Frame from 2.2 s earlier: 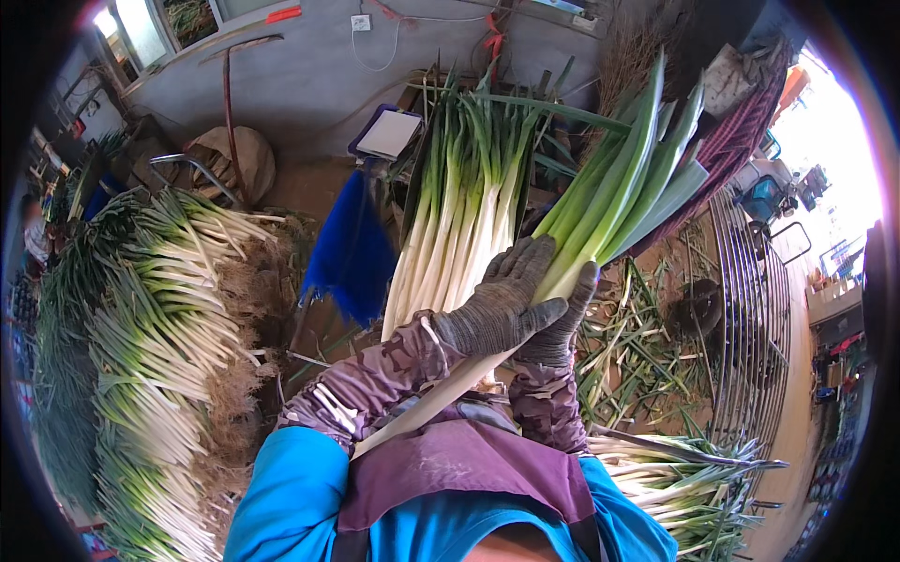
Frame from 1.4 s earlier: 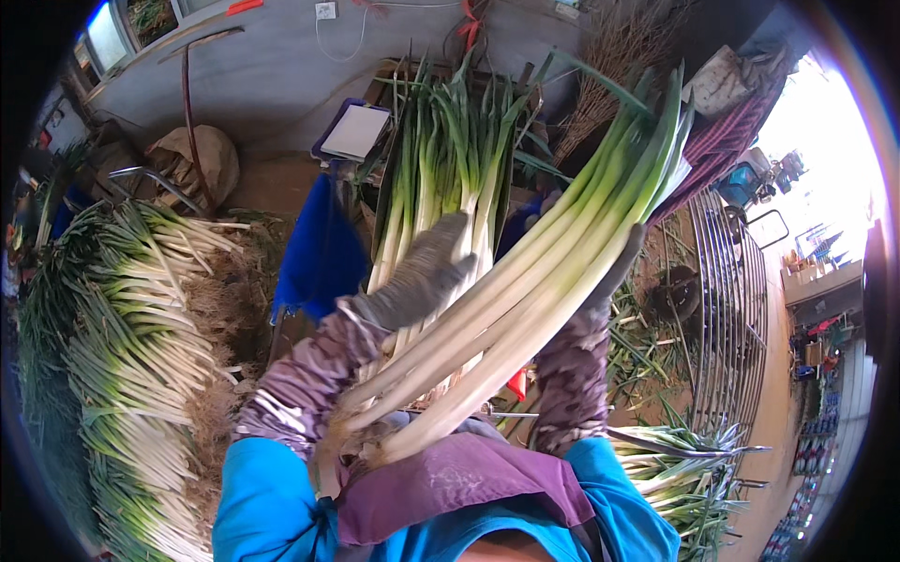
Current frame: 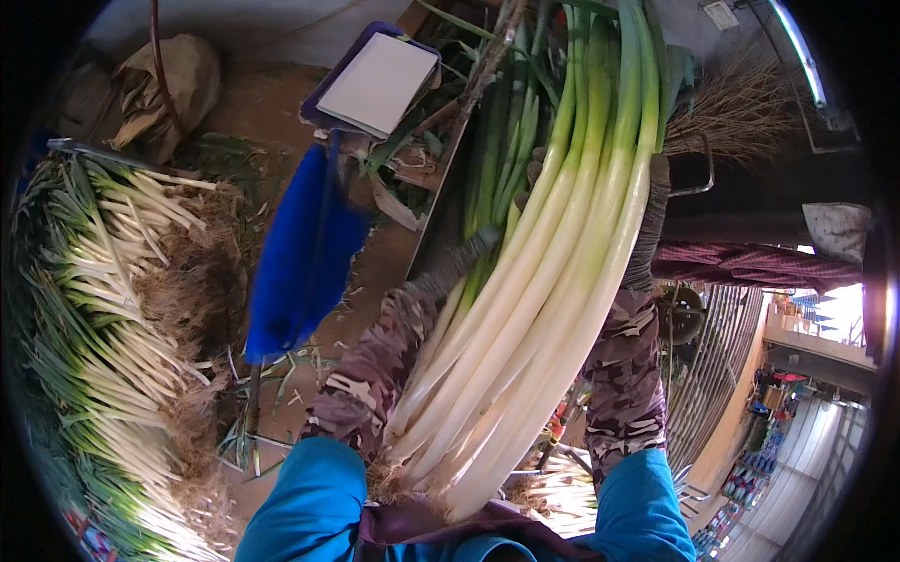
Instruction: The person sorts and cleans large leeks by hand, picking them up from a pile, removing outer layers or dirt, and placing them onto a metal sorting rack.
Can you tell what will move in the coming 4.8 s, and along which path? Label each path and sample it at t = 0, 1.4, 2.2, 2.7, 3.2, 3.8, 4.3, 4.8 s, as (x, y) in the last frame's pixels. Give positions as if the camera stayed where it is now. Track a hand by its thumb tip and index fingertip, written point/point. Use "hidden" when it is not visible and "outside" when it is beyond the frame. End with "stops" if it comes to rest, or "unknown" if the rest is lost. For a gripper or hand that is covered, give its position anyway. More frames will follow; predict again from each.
bunch of leeks: (562, 253) (456, 257) (433, 316) (421, 316) (428, 330) (432, 329) (426, 339) (440, 347)
left hand: (500, 233)/(469, 192) (424, 348)/(421, 333) (399, 371)/(395, 362) (378, 420)/(376, 400) (397, 438)/(395, 423) (372, 430)/(376, 412) (401, 408)/(395, 384) (389, 440)/(376, 424)
right hand: (626, 187)/(582, 181) (456, 216)/(448, 228) (420, 310)/(429, 297) (417, 308)/(420, 302) (430, 308)/(436, 302) (432, 319)/(440, 305) (412, 330)/(441, 320) (435, 358)/(438, 350)

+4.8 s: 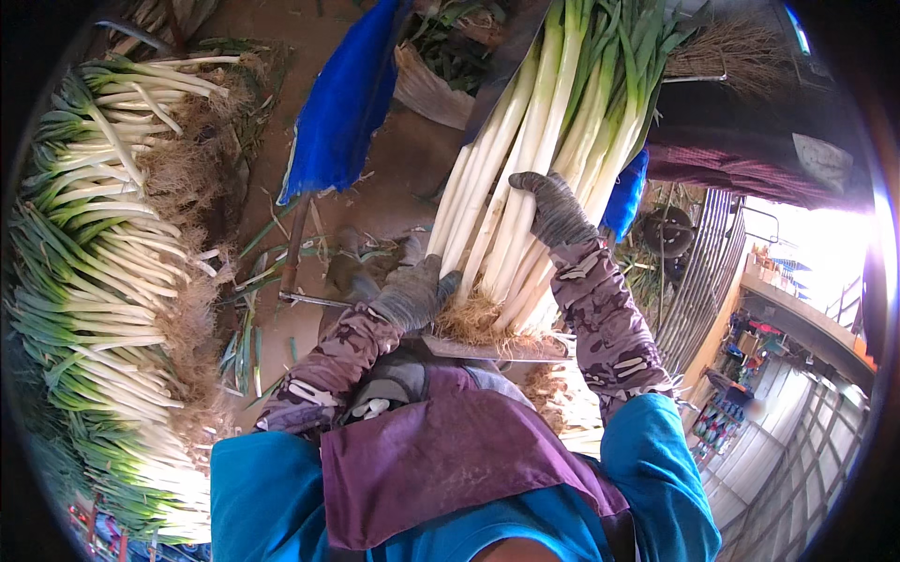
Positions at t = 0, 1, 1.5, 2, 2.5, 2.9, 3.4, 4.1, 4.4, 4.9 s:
bunch of leeks: (515, 169) (517, 160) (503, 177) (507, 184) (509, 177) (506, 171) (492, 166) (482, 191) (485, 183) (488, 194)
left hand: (454, 277)/(433, 266) (450, 269)/(432, 251) (450, 270)/(443, 255) (466, 274)/(457, 258) (462, 274)/(457, 261) (485, 290)/(460, 228) (475, 297)/(454, 242) (439, 320)/(439, 300) (442, 317)/(437, 305) (448, 322)/(446, 314)
right hand: (512, 176)/(511, 174) (506, 180)/(500, 179) (477, 232)/(478, 222) (472, 281)/(483, 285) (457, 302)/(458, 298) (490, 196)/(514, 190) (487, 167)/(508, 168) (492, 157)/(472, 169) (461, 249)/(445, 245) (479, 256)/(458, 255)

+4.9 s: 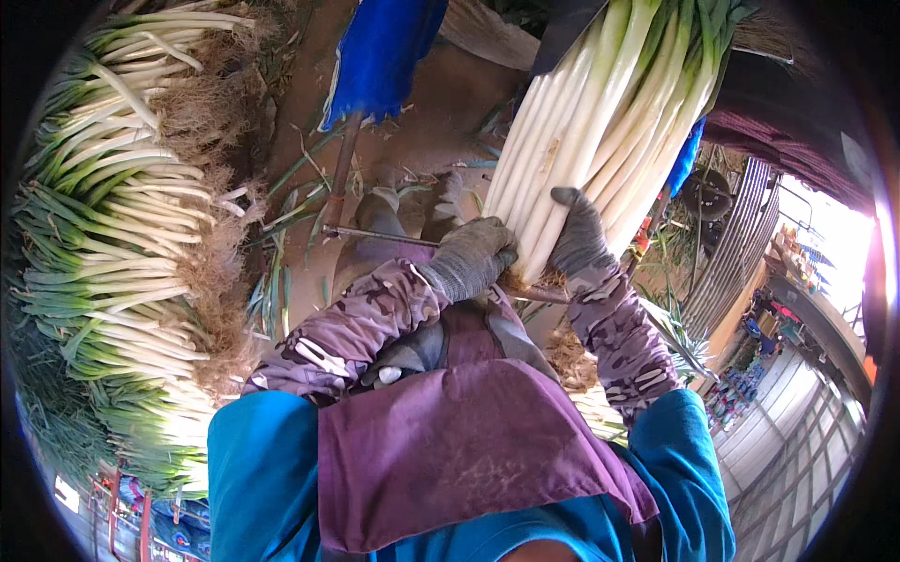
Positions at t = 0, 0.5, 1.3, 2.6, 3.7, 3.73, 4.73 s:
bunch of leeks: (562, 126) (575, 81) (572, 50) (602, 49) (626, 59) (635, 61) (658, 79)
left hand: (511, 260)/(508, 252) (529, 119)/(586, 100) (554, 57)/(558, 58) (618, 56)/(628, 57) (640, 65)/(653, 63) (646, 66)/(661, 65) (661, 90)/(678, 83)
right hand: (556, 190)/(527, 187) (490, 221)/(493, 200) (666, 96)/(676, 90) (649, 147)/(656, 136) (644, 111)/(652, 105) (645, 92)/(650, 91) (617, 144)/(629, 152)

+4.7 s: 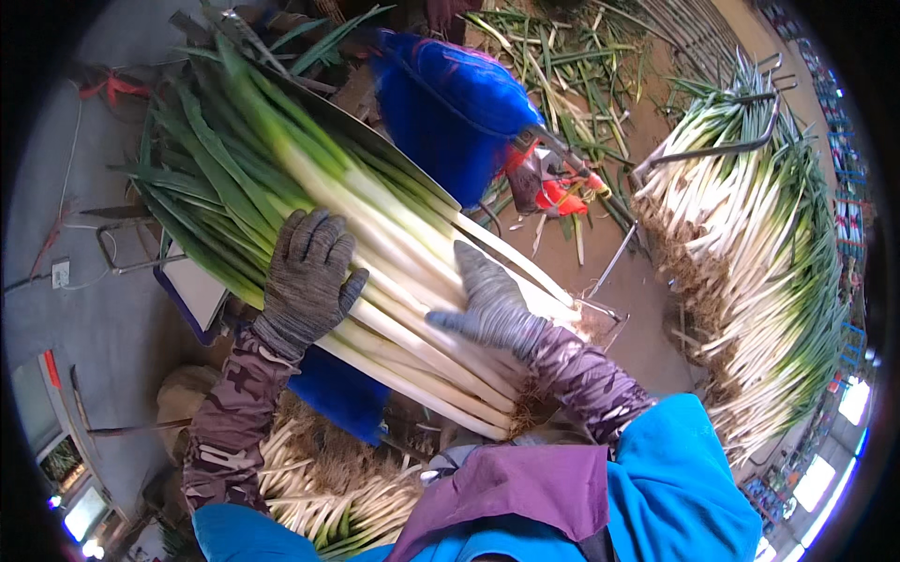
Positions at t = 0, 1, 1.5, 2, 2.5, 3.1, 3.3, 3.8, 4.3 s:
bunch of leeks: (352, 288) (781, 428) stops
left hand: (366, 266)/(353, 228) (431, 241)/(416, 233) (522, 300)/(514, 276) (521, 297)/(519, 277) (639, 397)/(638, 382) (710, 382)/(708, 373) (716, 372)/(713, 363) (720, 412)/(716, 404) (725, 415)/(722, 407)
right hand: (435, 309)/(459, 244) (446, 325)/(474, 258) (587, 404)/(598, 368) (632, 436)/(635, 417) (674, 444)/(675, 433) (696, 424)/(685, 421) (698, 415)/(686, 407) (708, 397)/(701, 387) (759, 394)/(757, 395)

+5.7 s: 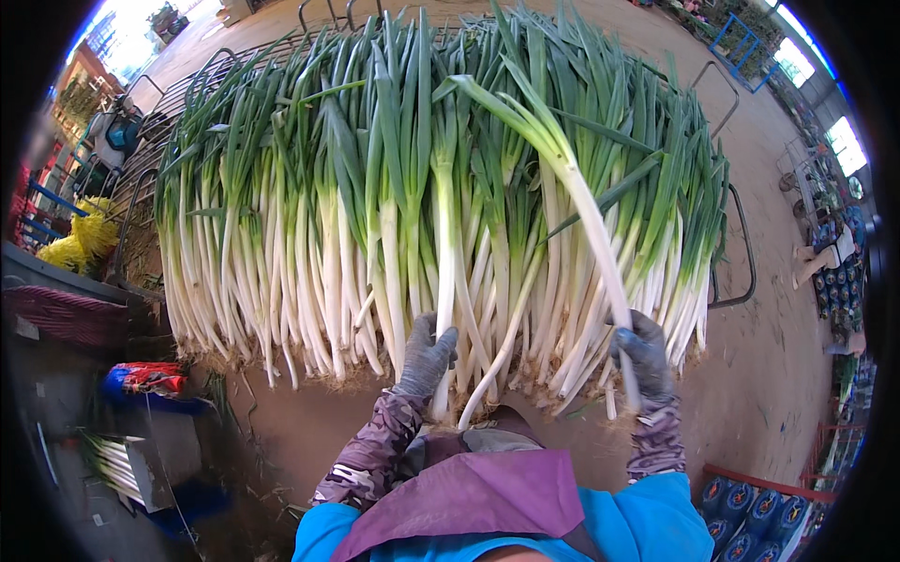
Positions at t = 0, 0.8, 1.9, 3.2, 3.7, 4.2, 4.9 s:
single leek: (588, 211) (492, 191) hidden hidden hidden hidden (480, 178)
single thick leek: (446, 225) (439, 236) (509, 210) (504, 219) (500, 226) (497, 232) (434, 234)
small bunch of leeks: (398, 253) (398, 253) (398, 253) (325, 195) (326, 186) stops
bunch of thick leeks: hidden hidden hidden (422, 253) (422, 253) (419, 256) (376, 174)
left hand: (453, 332)/(444, 318) (444, 342)/(443, 336) (428, 352)/(418, 339) (347, 211)/(320, 199) (445, 312)/(416, 292) (451, 277)/(424, 269) (399, 164)/(389, 154)
right hand: (624, 330)/(614, 320) (502, 227)/(500, 233) (499, 197)/(490, 208) (500, 219)/(498, 218) (497, 232)/(495, 229) (494, 242)/(491, 238) (430, 245)/(432, 237)

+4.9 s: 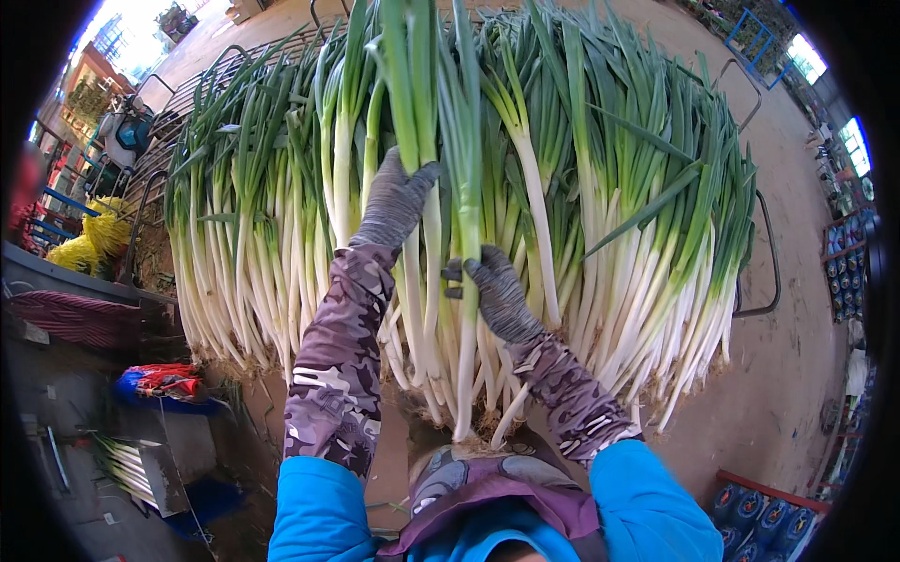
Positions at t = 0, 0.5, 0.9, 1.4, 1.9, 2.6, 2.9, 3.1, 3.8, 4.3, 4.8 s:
single thick leek: (470, 246) (463, 243) (457, 252) (446, 261) (452, 274) hidden hidden hidden hidden hidden hidden
bunch of thick leeks: (419, 190) (428, 223) (433, 244) (423, 262) (421, 278) (430, 297) (416, 310) (405, 318) (378, 364) (484, 332) (511, 331)
left hand: (435, 169)/(422, 157) (438, 208)/(431, 201) (435, 231)/(427, 210) (418, 212)/(413, 201) (425, 385)/(410, 347) (454, 407)/(436, 383) (447, 436)/(431, 386) (451, 453)/(436, 398) (464, 457)/(446, 397) (469, 392)/(465, 364) (465, 349)/(442, 335)
right hand: (467, 260)/(468, 249) (455, 258)/(457, 244) (443, 274)/(437, 252) (427, 293)/(423, 276) (441, 292)/(430, 283) (460, 231)/(466, 234) (472, 231)/(465, 234) (473, 232)/(463, 234) (503, 231)/(479, 228) (575, 235)/(529, 247) (588, 255)/(549, 262)

